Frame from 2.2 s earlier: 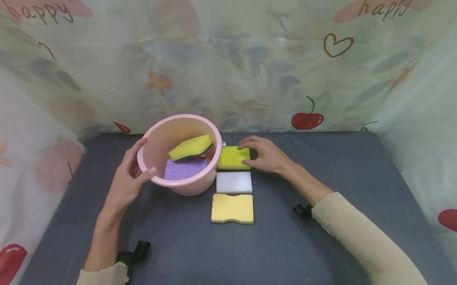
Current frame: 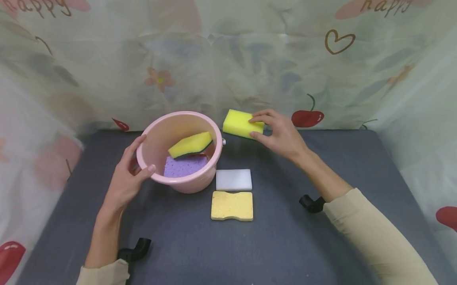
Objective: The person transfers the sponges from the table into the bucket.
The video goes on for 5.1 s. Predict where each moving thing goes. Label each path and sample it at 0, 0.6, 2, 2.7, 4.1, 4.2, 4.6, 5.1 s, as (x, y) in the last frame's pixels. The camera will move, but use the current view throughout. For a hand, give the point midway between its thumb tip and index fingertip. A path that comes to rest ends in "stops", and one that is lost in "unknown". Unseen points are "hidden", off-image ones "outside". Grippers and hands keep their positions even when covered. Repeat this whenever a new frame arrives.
bright yellow sponge with green scouring pad: (243, 124) (236, 118) (187, 142) (184, 150) (179, 161) stops
right hand: (249, 130) (243, 125) (197, 146) (193, 152) (205, 154) (208, 154) (220, 155) (233, 160)

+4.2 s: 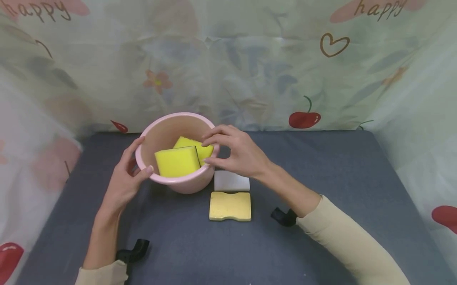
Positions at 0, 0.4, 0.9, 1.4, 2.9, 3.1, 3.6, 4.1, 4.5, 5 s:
white rectangular sponge: (232, 181) (232, 181) (232, 181) (232, 181) (232, 179) (235, 175) (241, 165) (246, 151) (250, 138) (242, 127)
right hand: (205, 155) (218, 156) (230, 161) (239, 169) (237, 179) (240, 175) (247, 166) (252, 154) (256, 142) (248, 133)

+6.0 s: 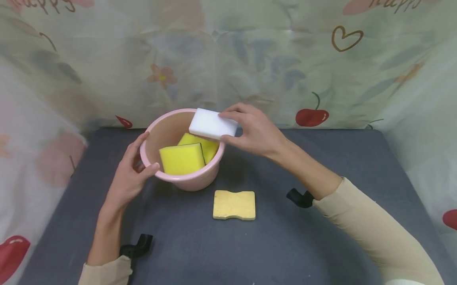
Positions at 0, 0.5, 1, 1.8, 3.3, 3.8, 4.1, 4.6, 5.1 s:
white rectangular sponge: (214, 124) (201, 126) (193, 128) (194, 133) stops
right hand: (221, 130) (208, 130) (201, 129) (196, 132) (232, 147) (240, 162) (243, 172) (245, 187) (242, 199)

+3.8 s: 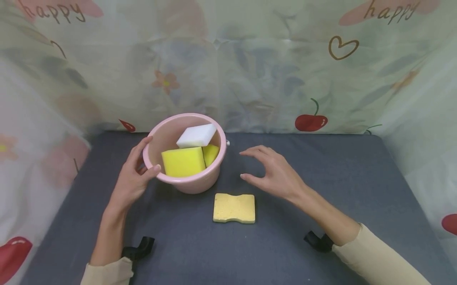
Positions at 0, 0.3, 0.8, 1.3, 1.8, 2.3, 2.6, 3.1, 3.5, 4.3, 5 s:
pale yellow contoured sponge: (234, 208) (234, 208) (234, 208) (234, 208) (234, 208) (233, 210) (232, 209) (230, 204) (227, 201) (221, 192) (207, 162)
right hand: (241, 166) (244, 175) (245, 190) (242, 202) (239, 206) (238, 208) (237, 207) (236, 203) (235, 200) (230, 191) (218, 164)

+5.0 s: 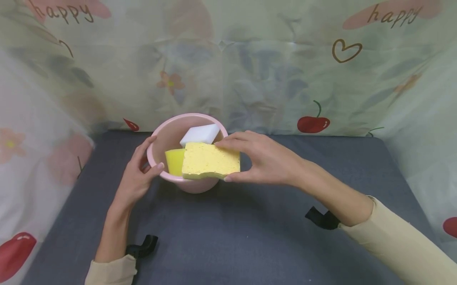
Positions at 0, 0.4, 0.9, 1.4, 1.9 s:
pale yellow contoured sponge: (211, 161) (206, 148) (195, 132) (190, 127) (191, 135)
right hand: (221, 163) (217, 149) (204, 133) (197, 127) (196, 129)

